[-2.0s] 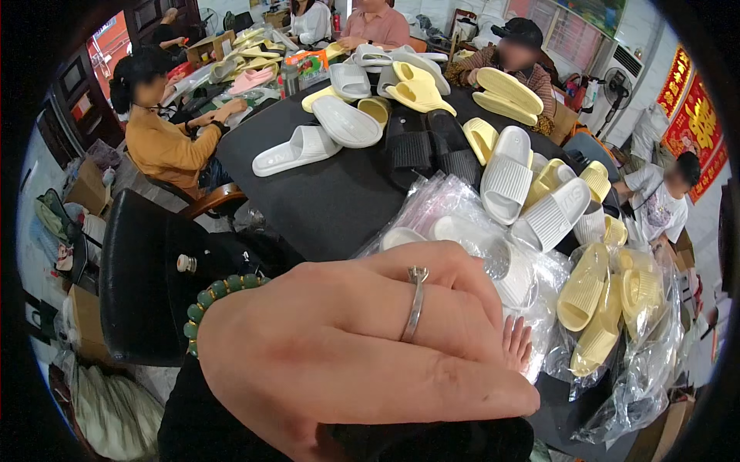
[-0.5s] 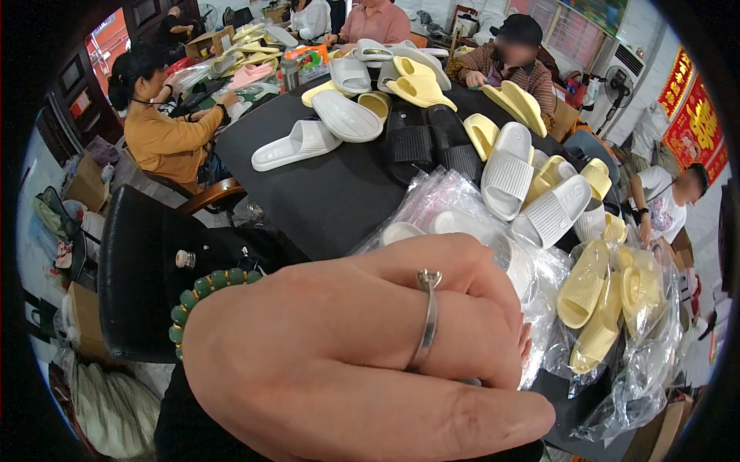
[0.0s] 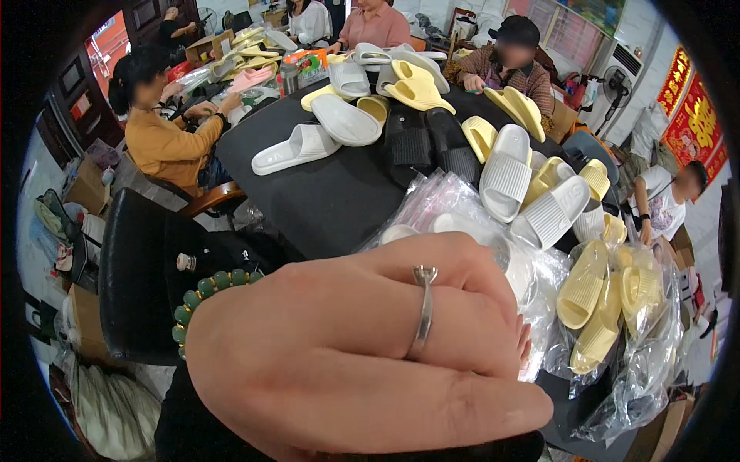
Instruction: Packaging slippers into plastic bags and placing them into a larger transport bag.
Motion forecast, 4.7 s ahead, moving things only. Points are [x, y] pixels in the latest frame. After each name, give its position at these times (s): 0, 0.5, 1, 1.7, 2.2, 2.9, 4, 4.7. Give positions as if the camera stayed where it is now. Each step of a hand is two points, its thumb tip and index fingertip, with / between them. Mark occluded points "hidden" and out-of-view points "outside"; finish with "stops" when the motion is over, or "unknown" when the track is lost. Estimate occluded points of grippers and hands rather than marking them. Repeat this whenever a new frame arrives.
black cup: [486, 450] [446, 421] [360, 348] [314, 363] [320, 370] [278, 391] [279, 419] [306, 409]
left hand: outside/[514, 411] [416, 458]/[480, 373] [358, 409]/[384, 301] [320, 408]/[327, 319] [335, 421]/[335, 315] [280, 450]/[286, 333] [285, 451]/[284, 382] [305, 450]/[322, 375]

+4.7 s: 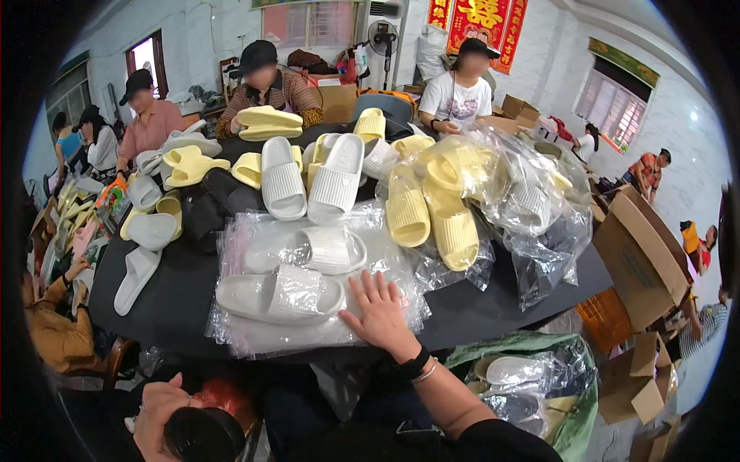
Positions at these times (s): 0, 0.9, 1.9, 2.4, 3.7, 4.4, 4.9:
black cup: [203, 434] [225, 455] [245, 453] [267, 452] [392, 437] [428, 460] [410, 453]
left hand: outside/[191, 402] outside/[210, 416] outside/[228, 414] outside/[244, 414] outside/[381, 391] outside/[424, 428] outside/[414, 415]
right hand: [344, 312]/[355, 278] [340, 309]/[351, 273] [347, 309]/[356, 274] [350, 306]/[359, 271] [339, 304]/[350, 270] [337, 303]/[352, 266] [317, 232]/[326, 193]

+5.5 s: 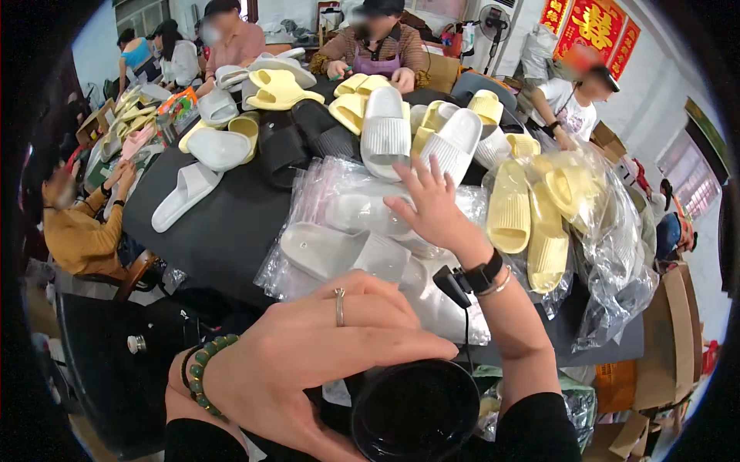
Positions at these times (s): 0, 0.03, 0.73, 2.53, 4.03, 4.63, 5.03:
black cup: [414, 410] [409, 400] [356, 351] [385, 387] [355, 373] [371, 399] [353, 390]
clear plastic bag: [395, 245] [395, 245] [395, 245] [395, 245] [395, 245] [378, 251] [371, 248]
left hand: [404, 458]/[443, 354] [398, 454]/[435, 349] [342, 403]/[372, 299] [305, 449]/[302, 431] [346, 418]/[379, 322] [352, 421]/[400, 357] [342, 431]/[383, 341]
right hand: [385, 211]/[394, 175] [382, 209]/[391, 169] [381, 231]/[385, 204] [374, 227]/[369, 216] [466, 215]/[469, 188] [321, 234]/[342, 218] [354, 236]/[366, 217]

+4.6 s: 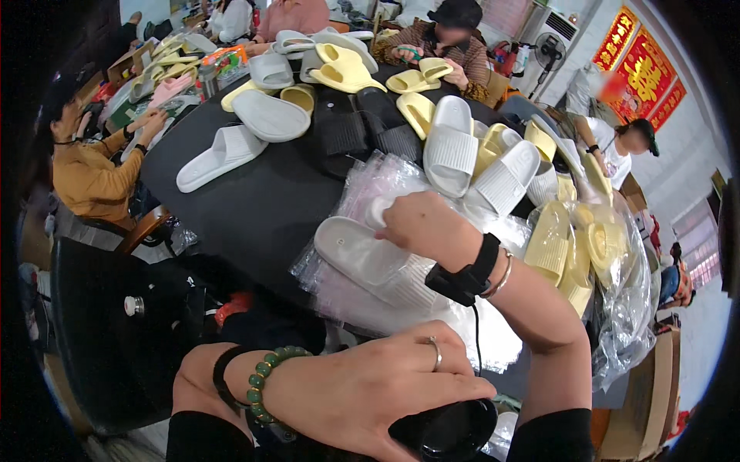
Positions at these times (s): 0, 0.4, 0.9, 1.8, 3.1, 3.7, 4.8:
black cup: [449, 430] [445, 425] [432, 439] [423, 455] [423, 431] [401, 410] [457, 445]
left hand: [415, 447]/[493, 396] [423, 461]/[485, 382] [395, 430]/[470, 373] outside/[463, 432] outside [452, 402]/[488, 368] [401, 437]/[430, 373]
right hand: [377, 239]/[399, 227] [405, 247]/[422, 230] [443, 241]/[458, 199] [439, 298]/[454, 248] unknown

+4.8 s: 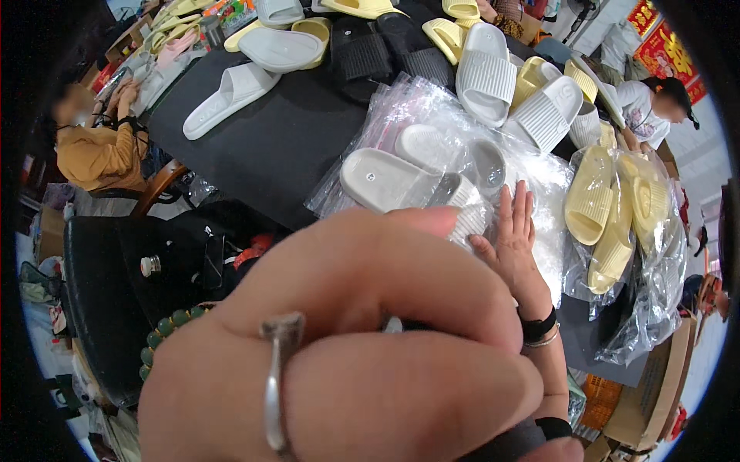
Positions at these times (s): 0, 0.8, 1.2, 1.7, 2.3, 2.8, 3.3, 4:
black cup: [503, 445] [266, 203] [225, 218] [247, 223] [234, 213] [185, 208] [138, 194] [259, 223]
left hand: [432, 425]/[483, 344] [282, 263]/[263, 152] [239, 239]/[221, 201] [256, 238]/[242, 208] [241, 231]/[230, 197] [194, 228]/[185, 190] [148, 216]/[139, 174] [264, 238]/[254, 208]
right hand: [472, 239]/[509, 191] [492, 232]/[520, 187] unknown

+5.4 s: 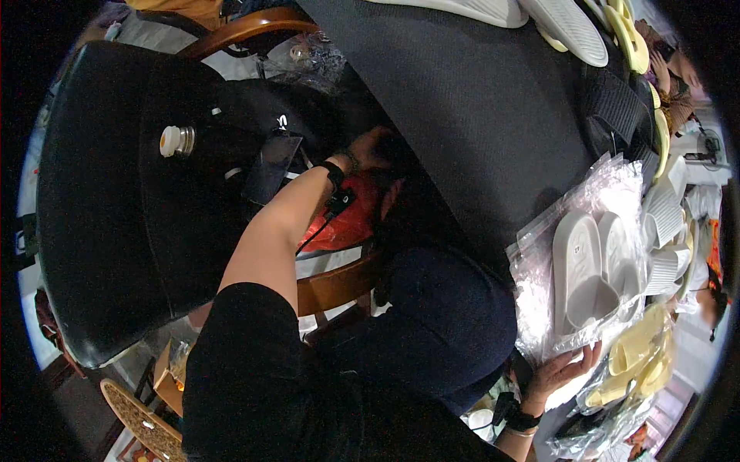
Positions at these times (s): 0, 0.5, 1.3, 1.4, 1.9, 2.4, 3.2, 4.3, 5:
pair of white slippers: [595, 271] [595, 271] [595, 271] [595, 271] [600, 281] [579, 241] [585, 269] [559, 131] [590, 311]
clear plastic bag: [590, 300] [590, 300] [590, 300] [590, 300] [589, 312] [576, 302] [576, 316] [587, 331] [578, 346]
left hand: [388, 168]/[392, 133] [363, 154]/[365, 132] [632, 248]/[596, 240] [629, 251]/[593, 244] [650, 232]/[647, 215] [620, 176]/[598, 178] [585, 264]/[606, 246] [599, 112]/[609, 95] [598, 327]/[602, 318]
right hand: [575, 354]/[589, 345] [555, 342]/[571, 332] [598, 346]/[620, 331] [588, 335]/[608, 319] [589, 310]/[613, 293] [588, 315]/[623, 286] [546, 326]/[605, 283] [549, 333]/[605, 286] [555, 337]/[602, 298]

